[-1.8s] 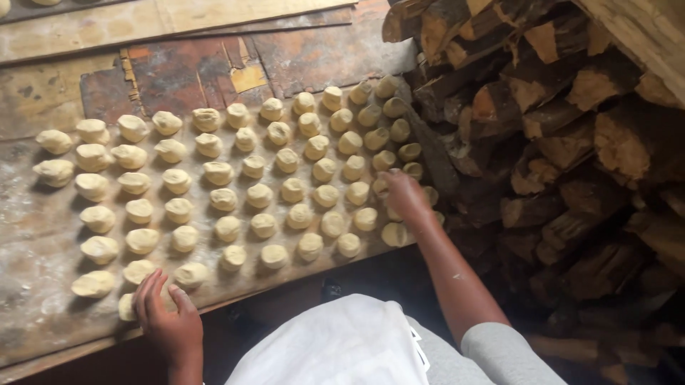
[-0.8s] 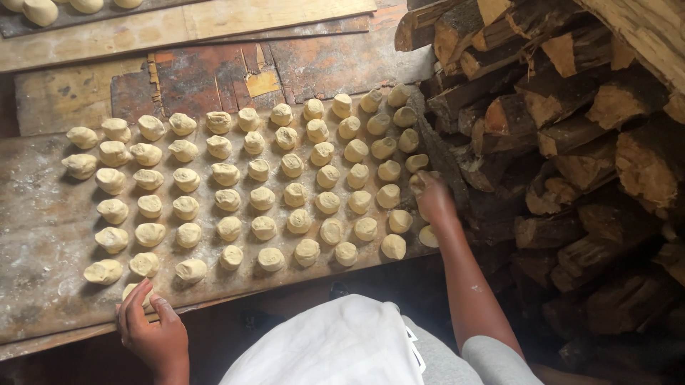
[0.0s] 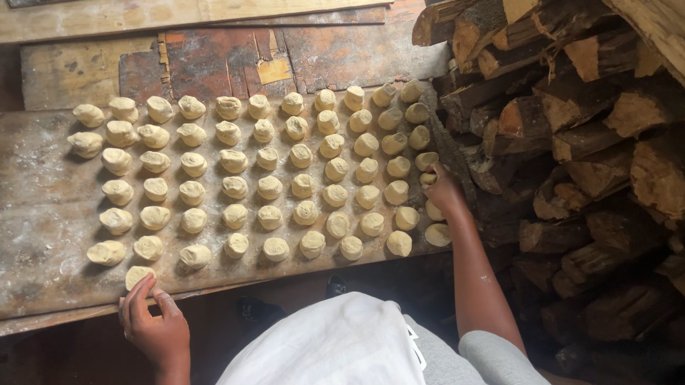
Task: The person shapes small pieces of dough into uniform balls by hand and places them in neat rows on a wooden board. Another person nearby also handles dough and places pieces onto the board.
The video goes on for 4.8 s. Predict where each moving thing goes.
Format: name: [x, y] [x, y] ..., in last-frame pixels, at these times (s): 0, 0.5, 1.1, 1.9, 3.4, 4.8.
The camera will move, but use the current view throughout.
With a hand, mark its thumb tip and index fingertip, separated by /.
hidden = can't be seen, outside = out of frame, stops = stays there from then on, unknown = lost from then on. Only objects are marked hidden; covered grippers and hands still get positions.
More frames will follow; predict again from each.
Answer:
pale dough ball: [428, 179] [424, 181] [430, 183] [429, 183] [425, 184] [415, 195]
left hand: [159, 291]/[156, 282] [160, 294]/[159, 288] [154, 307]/[154, 300] [180, 292]/[180, 283] [172, 300]/[172, 291] [111, 294]/[106, 280]
right hand: [423, 188]/[429, 170] [431, 192]/[421, 177] [450, 179]/[455, 169] [419, 195]/[439, 174] [423, 192]/[425, 170] [358, 212]/[358, 204]

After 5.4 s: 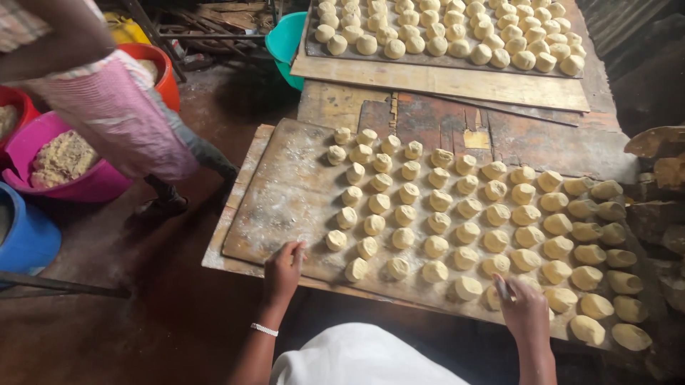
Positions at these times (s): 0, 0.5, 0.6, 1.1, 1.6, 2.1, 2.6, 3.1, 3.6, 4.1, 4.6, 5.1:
pale dough ball: hidden hidden hidden hidden [290, 199] [296, 206] [326, 183] [335, 174] stops
pale dough ball: hidden hidden hidden hidden hidden [264, 174] [250, 184] [249, 190] [251, 184] [259, 193] [322, 187] [323, 187]
left hand: [302, 245]/[301, 244] [309, 241]/[306, 245] [306, 242]/[304, 242] [251, 220]/[249, 222] [280, 204]/[277, 164] [269, 187]/[273, 163] [258, 185]/[263, 180] [256, 191]/[261, 186] [250, 182]/[258, 178] [255, 184]/[273, 186] [268, 185]/[276, 183] [277, 185]/[277, 176]
right hand: [497, 280]/[503, 284] [501, 299]/[503, 291] [491, 290]/[492, 278] [394, 249]/[396, 234] [284, 216]/[298, 183] [289, 208]/[301, 190] [320, 186]/[328, 178] [339, 173]/[332, 164] [292, 201]/[311, 184] [257, 217]/[270, 192] [321, 194]/[327, 183] [328, 194]/[326, 181]

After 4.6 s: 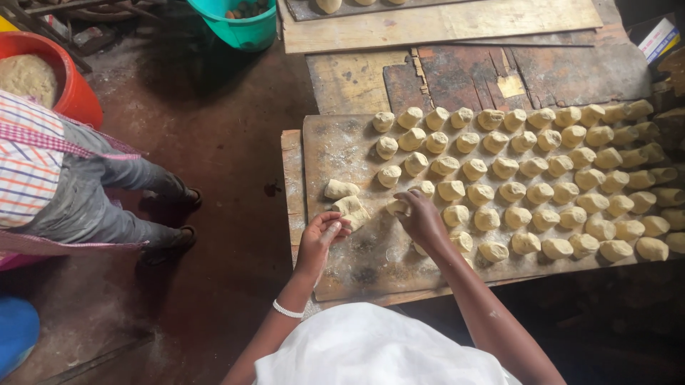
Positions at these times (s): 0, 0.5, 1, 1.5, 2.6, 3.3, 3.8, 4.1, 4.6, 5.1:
pale dough ball: [355, 217] [355, 217] [355, 224] [348, 268] [399, 247] [397, 240] stops
pale dough ball: [340, 189] [340, 189] [340, 189] [340, 189] [340, 189] [346, 234] [335, 252] [382, 278] [404, 280] [402, 277]
pale dough ball: [347, 206] [346, 202] [347, 215] [343, 248] [343, 255] [331, 254] [318, 262] [324, 262] [351, 273] [345, 288]
left hand: [337, 223]/[342, 215] [341, 216]/[334, 204] [352, 223]/[334, 216] [347, 247]/[345, 239] [352, 269]/[346, 243] [336, 263]/[336, 247] [321, 269]/[320, 253] [326, 269]/[324, 251] [351, 278]/[350, 262] [346, 293]/[342, 275]
right hand: [394, 214]/[395, 198] [396, 209]/[387, 194] [354, 243]/[368, 219] [358, 258]/[358, 250] [407, 253]/[397, 237] [348, 248]/[359, 219] [334, 290]/[338, 246] [382, 278]/[377, 262] [411, 290]/[402, 271] [416, 288]/[403, 265]

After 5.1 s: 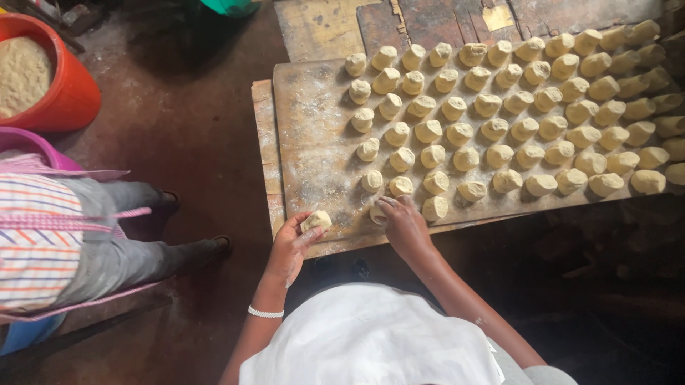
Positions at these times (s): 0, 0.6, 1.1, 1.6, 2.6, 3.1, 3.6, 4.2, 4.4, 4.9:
pale dough ball: [436, 209] [436, 209] [436, 209] [436, 209] [436, 209] [436, 209] [436, 209] [436, 209] [426, 200] [419, 201]
pale dough ball: [316, 222] [318, 228] [323, 156] [318, 52] [321, 49] [312, 53] stops
left hand: [317, 228]/[315, 213] [312, 229]/[321, 217] [271, 223]/[272, 206] [234, 185]/[242, 182] [240, 182]/[248, 181] [242, 184]/[249, 183] [283, 185]/[286, 180] [332, 189]/[316, 168] [330, 191]/[318, 173] [326, 189]/[319, 174]
right hand: [390, 220]/[375, 198] [357, 225]/[356, 194] [330, 168]/[326, 145] [331, 61]/[324, 47] [332, 58]/[323, 54] [335, 62]/[312, 45] [471, 115]/[478, 108] [459, 204]/[461, 195] [423, 205]/[429, 186] [411, 206]/[413, 189]

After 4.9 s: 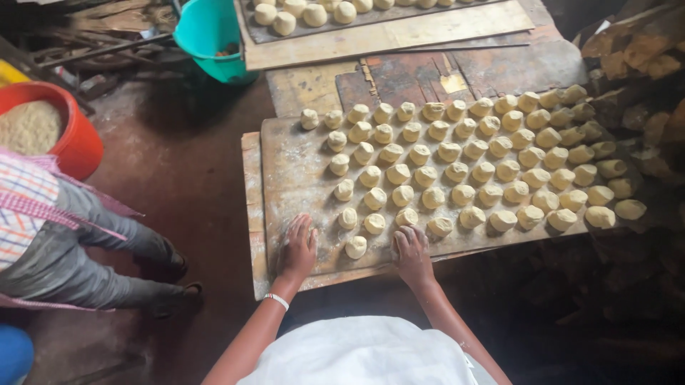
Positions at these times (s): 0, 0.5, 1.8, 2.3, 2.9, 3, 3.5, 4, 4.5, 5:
pale dough ball: hidden hidden hidden hidden hidden hidden [325, 195] [314, 197] [303, 183] [287, 119]
left hand: [314, 231]/[309, 216] [315, 231]/[311, 218] [314, 227]/[311, 213] [315, 225]/[313, 211] [262, 248]/[264, 242] [256, 251]/[258, 245] [249, 232]/[251, 225] [315, 167]/[310, 146] [290, 195]/[296, 186] [291, 202]/[297, 185]
right hand: [394, 250]/[395, 234] [413, 229]/[414, 217] [408, 220]/[403, 209] [404, 209]/[401, 200] [332, 222]/[329, 210] [320, 213]/[319, 197] [319, 185]/[328, 173] [311, 201]/[320, 186] [297, 189]/[296, 171] [282, 120]/[280, 110]

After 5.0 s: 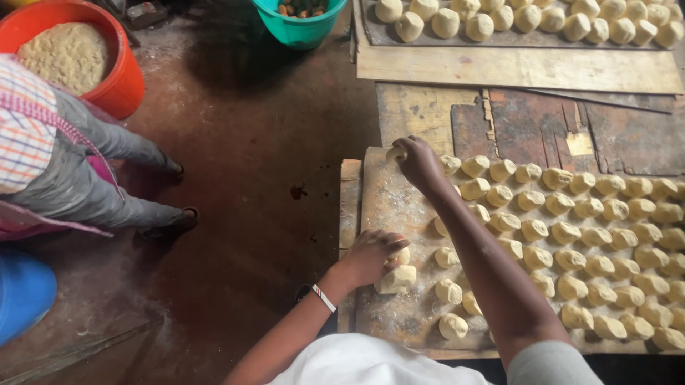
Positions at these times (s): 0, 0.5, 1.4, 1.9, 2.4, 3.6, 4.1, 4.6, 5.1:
pale dough ball: [399, 255] [399, 255] [399, 255] [397, 246] [407, 257] [442, 195] [424, 189] stops
pale dough ball: hidden [382, 253] [382, 253] [377, 253] [393, 257] [399, 252] [395, 254] [394, 246] [408, 234]
left hand: [398, 262]/[406, 242] [390, 261]/[387, 234] [391, 262]/[385, 233] [384, 269]/[378, 240] [388, 271]/[390, 244] [401, 268]/[399, 242] [400, 267]/[396, 243] [396, 259]/[392, 238] [395, 265]/[386, 233]
right hand: [397, 159]/[395, 147] [394, 151]/[388, 145] [397, 161]/[386, 149] [386, 249]/[379, 229] [403, 271]/[406, 244] [430, 205]/[439, 193] [422, 192]/[419, 175] [416, 222]/[407, 211] [408, 245]/[408, 225]

